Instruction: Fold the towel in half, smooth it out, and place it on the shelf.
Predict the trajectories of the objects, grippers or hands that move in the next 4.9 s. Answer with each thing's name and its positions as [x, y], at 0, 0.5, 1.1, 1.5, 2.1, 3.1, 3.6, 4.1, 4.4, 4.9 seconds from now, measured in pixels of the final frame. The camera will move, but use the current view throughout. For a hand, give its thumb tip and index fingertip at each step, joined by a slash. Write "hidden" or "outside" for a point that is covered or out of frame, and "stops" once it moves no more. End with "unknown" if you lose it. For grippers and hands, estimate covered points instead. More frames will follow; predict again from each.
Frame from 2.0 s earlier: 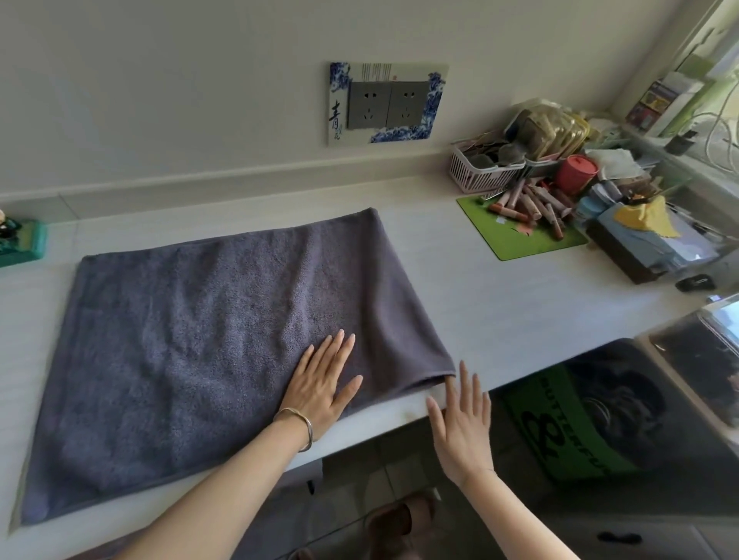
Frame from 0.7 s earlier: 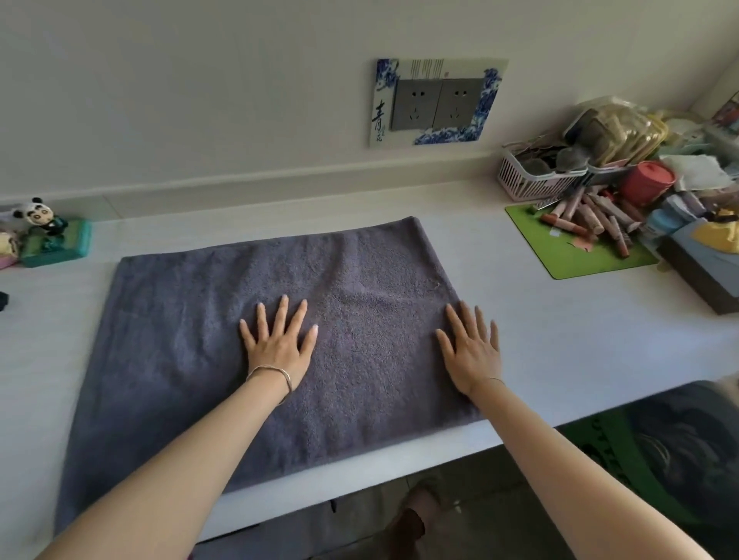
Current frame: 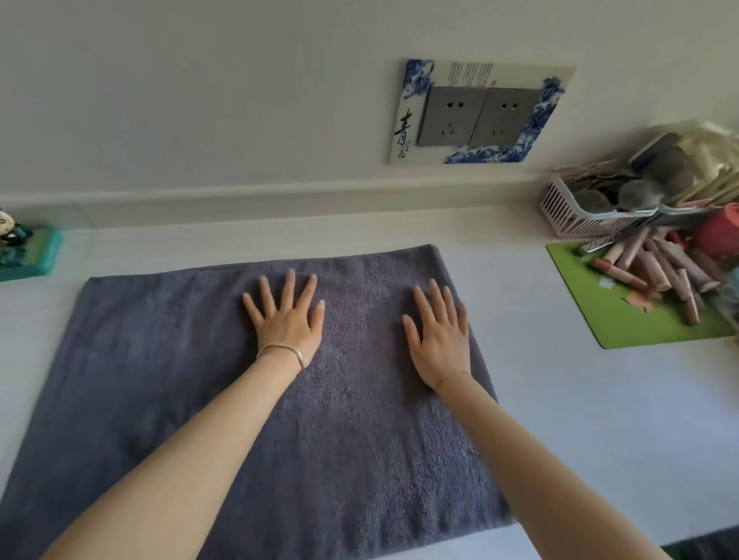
gray-purple towel: [266, 404] [266, 404] [266, 404] [266, 397] [217, 409] [287, 470] [281, 453] [289, 436] [298, 419] [293, 413]
left hand: [319, 300]/[311, 272] [332, 275]/[318, 248] [365, 330]/[359, 294] [324, 371]/[315, 325] [46, 459]/[106, 431] [245, 421]/[245, 394] [181, 375]/[179, 378] [166, 370]/[160, 355] [177, 344]/[168, 334] [175, 322]/[170, 310]
right hand: [407, 315]/[416, 285] [419, 274]/[425, 248] [442, 316]/[456, 293] [440, 333]/[429, 319] [129, 383]/[139, 359] [338, 417]/[343, 385] [367, 326]/[379, 332] [377, 321]/[383, 324] [383, 318]/[398, 322] [388, 307]/[398, 309]

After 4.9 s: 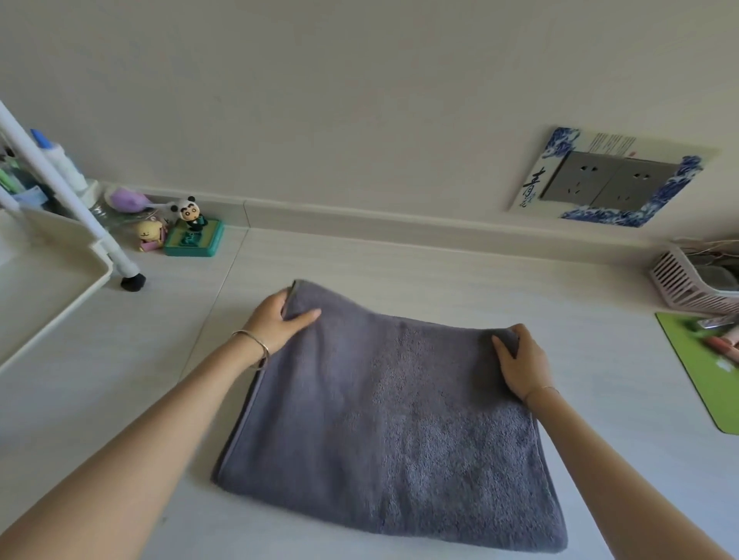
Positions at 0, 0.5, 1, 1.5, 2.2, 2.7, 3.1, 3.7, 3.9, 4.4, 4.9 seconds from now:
gray-purple towel: [390, 418] [390, 408] [395, 406] [392, 414] [379, 437] [378, 440] [378, 440] [381, 441] [380, 439] [365, 456] [297, 445]
left hand: [316, 313]/[311, 302] [317, 330]/[309, 335] [303, 325]/[293, 338] [284, 361]/[278, 366] [247, 416]/[224, 441] [375, 437]/[380, 400] [351, 429]/[339, 377] [278, 392]/[254, 366] [249, 390]/[239, 396] [257, 403]/[253, 427] [232, 404]/[265, 418]
right hand: [494, 339]/[502, 343] [492, 338]/[506, 345] [512, 360]/[513, 372] [504, 417]/[520, 450] [510, 444]/[522, 461] [384, 439]/[387, 391] [437, 447]/[453, 404] [490, 434]/[518, 437] [485, 433]/[502, 443] [434, 390]/[429, 365] [259, 411]/[288, 371]

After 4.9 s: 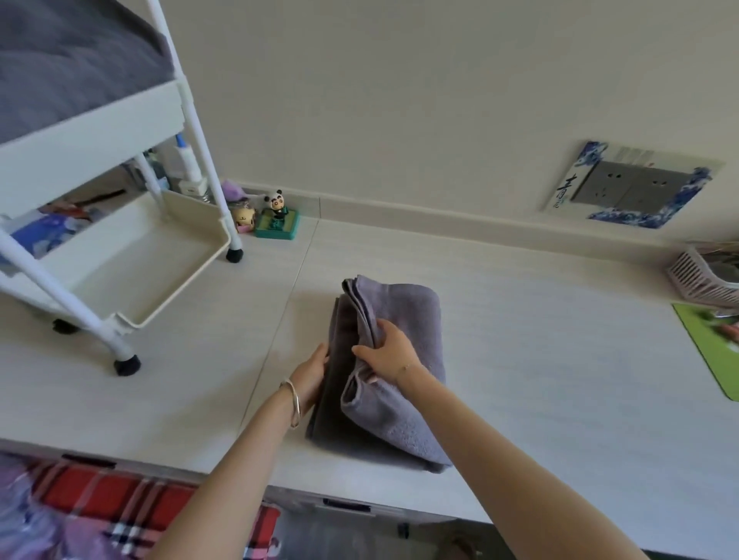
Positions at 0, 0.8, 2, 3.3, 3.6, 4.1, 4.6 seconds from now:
gray-purple towel: [383, 372] [409, 371] [415, 373] [170, 241] [149, 228] [131, 237] [134, 243]
left hand: [329, 342]/[350, 358] [368, 335]/[372, 308] [369, 362]/[310, 340] [176, 277]/[104, 238] [177, 258]/[81, 233] [160, 246]/[71, 237] [149, 243]/[81, 255]
right hand: [355, 345]/[371, 321] [440, 365]/[445, 365] [465, 359]/[504, 348] [208, 214]/[222, 206] [182, 205]/[192, 197] [154, 208]/[171, 202] [165, 213]/[152, 170]

